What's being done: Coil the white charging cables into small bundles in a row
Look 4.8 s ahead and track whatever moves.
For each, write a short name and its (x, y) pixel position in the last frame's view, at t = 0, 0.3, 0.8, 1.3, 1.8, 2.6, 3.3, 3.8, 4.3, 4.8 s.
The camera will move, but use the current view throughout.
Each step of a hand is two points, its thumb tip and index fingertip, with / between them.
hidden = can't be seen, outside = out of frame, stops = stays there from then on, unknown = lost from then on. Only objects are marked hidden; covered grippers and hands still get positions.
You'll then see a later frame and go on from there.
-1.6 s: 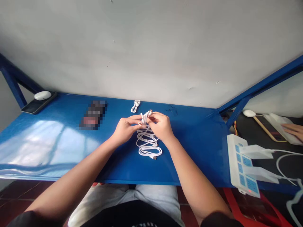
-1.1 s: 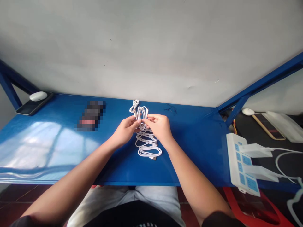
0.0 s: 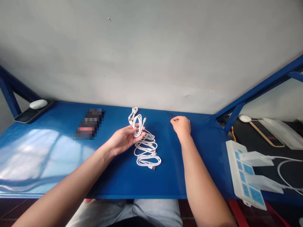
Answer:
black twist tie: (170, 118) (170, 118) (173, 117) (160, 121) (139, 129) (137, 131) (134, 134) (135, 133) (136, 131) (139, 128)
left hand: (138, 130)/(140, 125) (138, 129)/(138, 126) (140, 129)/(142, 126) (142, 129)/(141, 128) (141, 130)/(139, 133) (137, 128)/(135, 135) (134, 133)/(128, 140) (135, 130)/(130, 140) (135, 126)/(137, 134) (136, 122)/(140, 126)
right hand: (173, 121)/(171, 121) (173, 121)/(172, 121) (176, 119)/(173, 120) (154, 118)/(156, 116) (140, 129)/(142, 130) (136, 135)/(137, 124) (133, 139)/(133, 124) (134, 136)/(138, 121) (139, 129)/(141, 120) (143, 127)/(145, 123)

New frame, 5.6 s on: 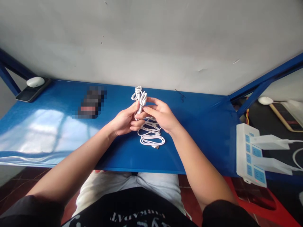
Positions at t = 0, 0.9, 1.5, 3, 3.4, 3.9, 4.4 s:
white charging cable: (141, 105) (143, 107) (143, 109) (138, 108) (146, 111) (144, 108) (146, 95)
left hand: (140, 102)/(146, 106) (144, 104)/(149, 107) (147, 110)/(149, 108) (144, 107)/(146, 106) (149, 113)/(151, 107) (147, 109)/(147, 106) (151, 97)/(147, 94)
right hand: (143, 107)/(142, 100) (147, 108)/(152, 97) (149, 109)/(149, 106) (145, 108)/(144, 111) (149, 108)/(151, 112) (146, 105)/(147, 111) (159, 101)/(158, 103)

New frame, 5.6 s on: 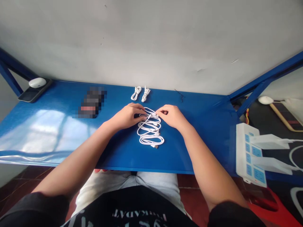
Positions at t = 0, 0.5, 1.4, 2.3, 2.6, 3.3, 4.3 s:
white charging cable: (150, 115) (150, 114) (151, 108) (158, 99) (160, 98) (154, 101) (158, 103)
left hand: (146, 118)/(148, 116) (148, 114)/(148, 113) (147, 113)/(148, 107) (159, 106)/(157, 103) (163, 108)/(160, 102) (153, 108)/(146, 99) (147, 116)/(152, 105)
right hand: (157, 112)/(155, 115) (156, 115)/(154, 112) (159, 109)/(160, 105) (164, 98)/(166, 96) (159, 102)/(159, 100) (153, 108)/(159, 102) (162, 104)/(165, 104)

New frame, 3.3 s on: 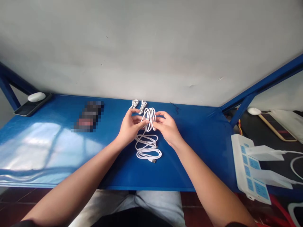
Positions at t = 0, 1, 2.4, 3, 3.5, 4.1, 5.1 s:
white charging cable: (149, 119) (153, 118) (159, 116) (163, 121) (168, 122) (160, 124) (156, 111)
left hand: (150, 121)/(143, 113) (144, 129)/(150, 118) (143, 119)/(134, 118) (142, 121)/(130, 123) (120, 112)/(119, 116) (74, 97)/(68, 96) (144, 119)/(138, 120)
right hand: (150, 122)/(156, 115) (159, 117)/(161, 117) (176, 105)/(182, 108) (202, 99)/(204, 105) (220, 100)/(221, 104) (251, 110)/(257, 114) (167, 112)/(170, 104)

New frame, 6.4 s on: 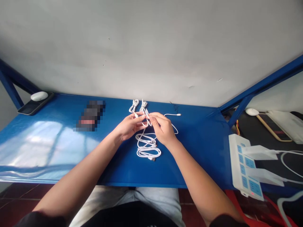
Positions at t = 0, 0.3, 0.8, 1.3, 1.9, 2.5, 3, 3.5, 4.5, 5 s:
white charging cable: (147, 118) (144, 118) (141, 120) (141, 122) (145, 120) (144, 119) (135, 117) (134, 116) (132, 115) (146, 121)
left hand: (146, 116)/(145, 115) (143, 112)/(144, 114) (142, 109)/(144, 112) (137, 108)/(139, 109) (155, 126)/(153, 124) (151, 118)/(150, 122) (139, 105)/(139, 109) (142, 109)/(141, 107) (141, 108)/(140, 109) (154, 123)/(149, 126)
right hand: (150, 119)/(144, 119) (147, 120)/(143, 122) (141, 126)/(141, 125) (153, 120)/(154, 119) (152, 119)/(153, 117) (150, 118)/(149, 114) (142, 129)/(146, 129) (142, 128)/(143, 126) (150, 129)/(150, 130) (149, 127)/(149, 127)

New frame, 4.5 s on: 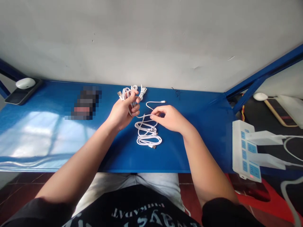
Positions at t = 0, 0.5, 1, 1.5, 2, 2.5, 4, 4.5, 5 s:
white charging cable: (130, 101) (145, 107) (145, 111) (147, 116) (143, 110) (141, 110) (145, 117) (141, 116) (141, 114)
left hand: (139, 93)/(138, 94) (154, 109)/(148, 113) (155, 117)/(148, 122) (154, 104)/(155, 116) (154, 108)/(151, 112) (150, 106)/(152, 107) (155, 122)/(148, 124) (152, 115)/(148, 119) (151, 114)/(145, 118)
right hand: (150, 116)/(150, 118) (149, 114)/(149, 114) (156, 109)/(157, 109) (154, 107)/(150, 107) (153, 106)/(148, 97) (155, 105)/(157, 104) (142, 122)/(144, 112) (139, 122)/(149, 117) (142, 118)/(144, 115)

